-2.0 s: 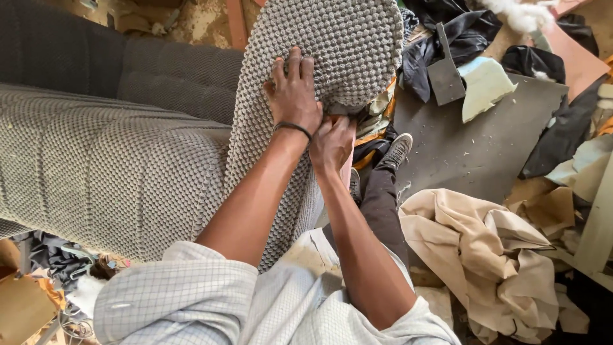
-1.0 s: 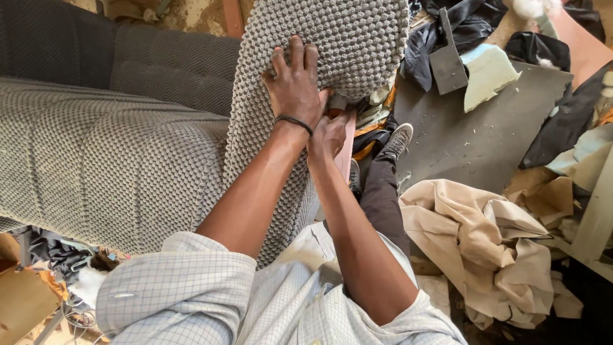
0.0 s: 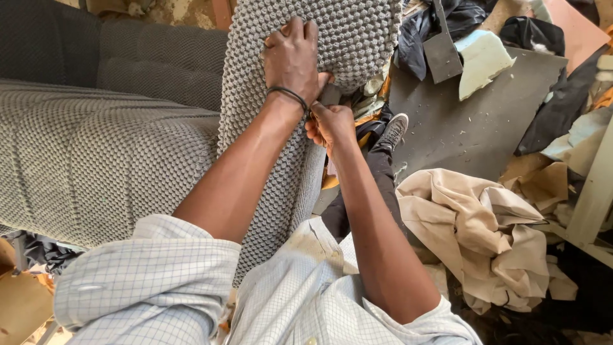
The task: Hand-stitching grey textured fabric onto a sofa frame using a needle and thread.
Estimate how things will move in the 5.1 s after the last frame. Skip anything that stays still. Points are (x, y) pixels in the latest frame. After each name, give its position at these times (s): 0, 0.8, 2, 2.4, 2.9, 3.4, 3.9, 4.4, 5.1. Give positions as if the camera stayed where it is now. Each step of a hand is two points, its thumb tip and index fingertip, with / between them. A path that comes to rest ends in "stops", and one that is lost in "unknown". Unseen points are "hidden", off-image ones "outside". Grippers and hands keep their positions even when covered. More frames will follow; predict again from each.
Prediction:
curved needle with yellow thread: hidden hidden hidden hidden (362, 82) (339, 106) (356, 134) (381, 116) (439, 124)
left hand: (326, 74)/(300, 34) (330, 69)/(303, 28) (328, 76)/(300, 36) (327, 74)/(299, 31) (326, 74)/(299, 31) (347, 120)/(349, 113) (382, 196)/(390, 202) (352, 176)/(348, 168) (334, 150)/(312, 131)
right hand: (311, 105)/(310, 117) (315, 106)/(313, 117) (326, 94)/(335, 93) (342, 93)/(343, 91) (375, 76)/(373, 81) (357, 81)/(355, 77) (384, 156)/(375, 155) (409, 135)/(404, 133) (509, 152)/(501, 155)

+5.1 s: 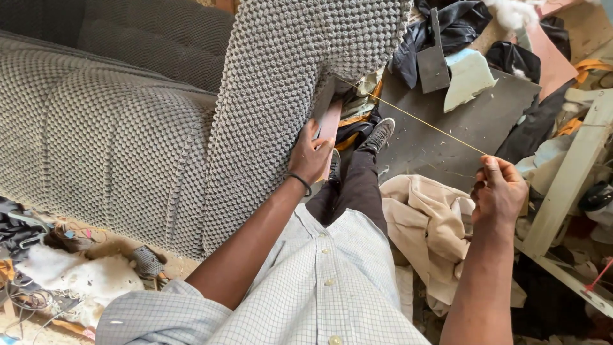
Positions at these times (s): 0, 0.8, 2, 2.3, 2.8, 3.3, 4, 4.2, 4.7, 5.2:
curved needle with yellow thread: (431, 126) (364, 103) (365, 94) (367, 102) (348, 104) (333, 106) (329, 92) hidden hidden hidden
left hand: (330, 139)/(310, 119) (326, 144)/(321, 134) (296, 71)/(323, 11) (304, 67)/(317, 2) (325, 70)/(323, 48) (323, 88)/(321, 51) (316, 72)/(318, 51) (317, 73)/(319, 53) (330, 77)/(318, 46) (321, 69)/(321, 48)
right hand: (490, 158)/(484, 160) (354, 102)/(366, 88) (368, 85)/(365, 94) (370, 90)/(365, 97) (325, 72)/(323, 76) (340, 88)/(340, 85) (338, 77)/(337, 80) (333, 81)/(335, 80) (336, 78)/(335, 86) (340, 84)/(341, 91)

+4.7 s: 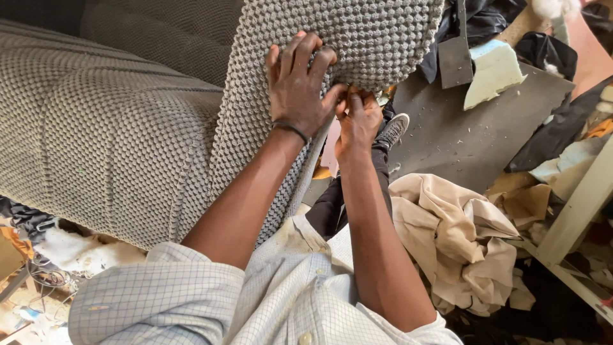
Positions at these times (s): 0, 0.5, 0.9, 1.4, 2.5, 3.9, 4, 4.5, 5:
curved needle with yellow thread: hidden hidden hidden hidden hidden (279, 124) (277, 129) (323, 161) (348, 98)
left hand: (344, 85)/(330, 52) (333, 76)/(334, 55) (331, 78)/(332, 57) (334, 85)/(333, 60) (337, 83)/(334, 63) (239, 53)/(236, 78) (208, 43)/(205, 79) (319, 166)/(307, 186) (327, 87)/(331, 90)
right hand: (349, 86)/(348, 96) (354, 93)/(354, 101) (356, 91)/(353, 89) (344, 84)/(352, 88) (339, 89)/(346, 88) (450, 227)/(448, 227) (435, 199)/(436, 194) (343, 106)/(336, 104) (369, 126)/(368, 112)

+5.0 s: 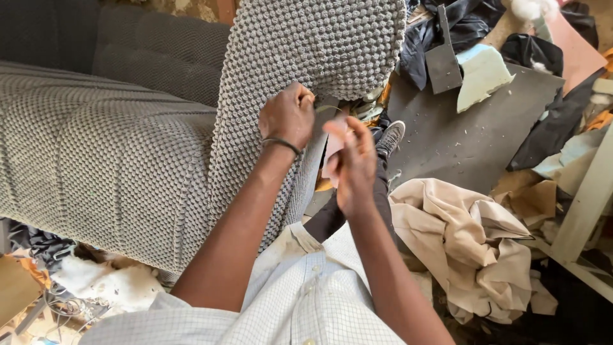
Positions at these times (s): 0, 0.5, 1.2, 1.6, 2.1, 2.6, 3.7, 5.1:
curved needle with yellow thread: (328, 108) (320, 106) (316, 110) (338, 118) (339, 121) (355, 107) hidden (295, 100)
left hand: (309, 100)/(314, 103) (310, 97)/(307, 105) (309, 94)/(306, 102) (355, 190)/(354, 153) (307, 116)/(312, 96) (315, 110)/(304, 113) (263, 37)/(261, 68) (269, 92)/(250, 103)
right hand: (347, 132)/(347, 119) (338, 94)/(338, 95) (328, 97)/(329, 102) (339, 95)/(342, 100) (333, 96)/(336, 104) (344, 109)/(357, 94) (431, 164)/(425, 161) (332, 85)/(333, 82)

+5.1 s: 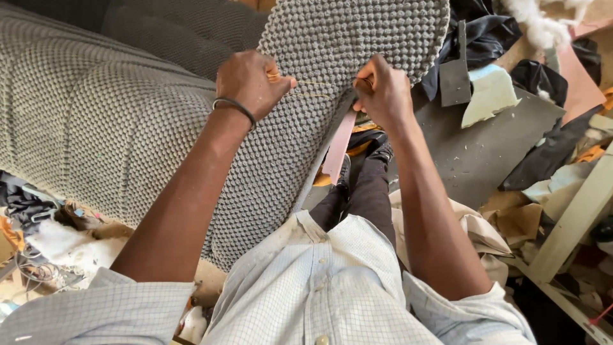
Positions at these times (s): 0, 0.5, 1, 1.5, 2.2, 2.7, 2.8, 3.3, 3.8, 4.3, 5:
curved needle with yellow thread: (321, 90) (350, 81) (355, 78) (349, 83) (329, 138) (405, 162) (377, 142) (351, 143) (345, 141) (347, 148) hidden
left hand: (296, 79)/(276, 86) (380, 235)/(388, 178) (328, 105)/(333, 88) (330, 97)/(335, 90) (331, 140)/(329, 137) (370, 142)/(349, 143) (344, 101)/(313, 115) (335, 197)/(332, 196) (325, 197)/(331, 196) (359, 196)/(354, 181) (357, 159)/(328, 115)
right hand: (359, 81)/(361, 78) (350, 83)/(349, 75) (361, 70)/(367, 78) (350, 75)/(358, 81) (336, 145)/(327, 140) (472, 140)/(467, 144) (453, 168)/(452, 172) (358, 108)/(360, 100) (355, 85)/(360, 76) (357, 80)/(361, 87) (346, 88)/(353, 85)

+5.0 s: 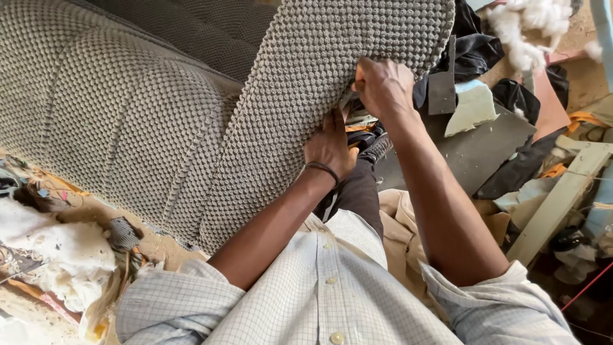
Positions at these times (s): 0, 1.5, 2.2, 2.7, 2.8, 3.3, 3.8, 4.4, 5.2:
curved needle with yellow thread: hidden (330, 117) (366, 187) (347, 142) (362, 138) (350, 131) (350, 91) (348, 88) (351, 79)
left hand: (358, 149)/(334, 103) (324, 117)/(319, 118) (327, 101)/(324, 115) (349, 125)/(355, 113) (367, 136)/(355, 138) (333, 130)/(319, 136) (320, 108)/(309, 118) (333, 123)/(323, 134) (312, 94)/(322, 107)
right hand: (354, 79)/(361, 76) (328, 124)/(328, 125) (393, 174)/(390, 173) (351, 148)/(343, 145) (364, 146)/(356, 142) (370, 147)/(365, 126) (365, 90)/(361, 84) (362, 83)/(361, 81) (356, 69)/(358, 71)

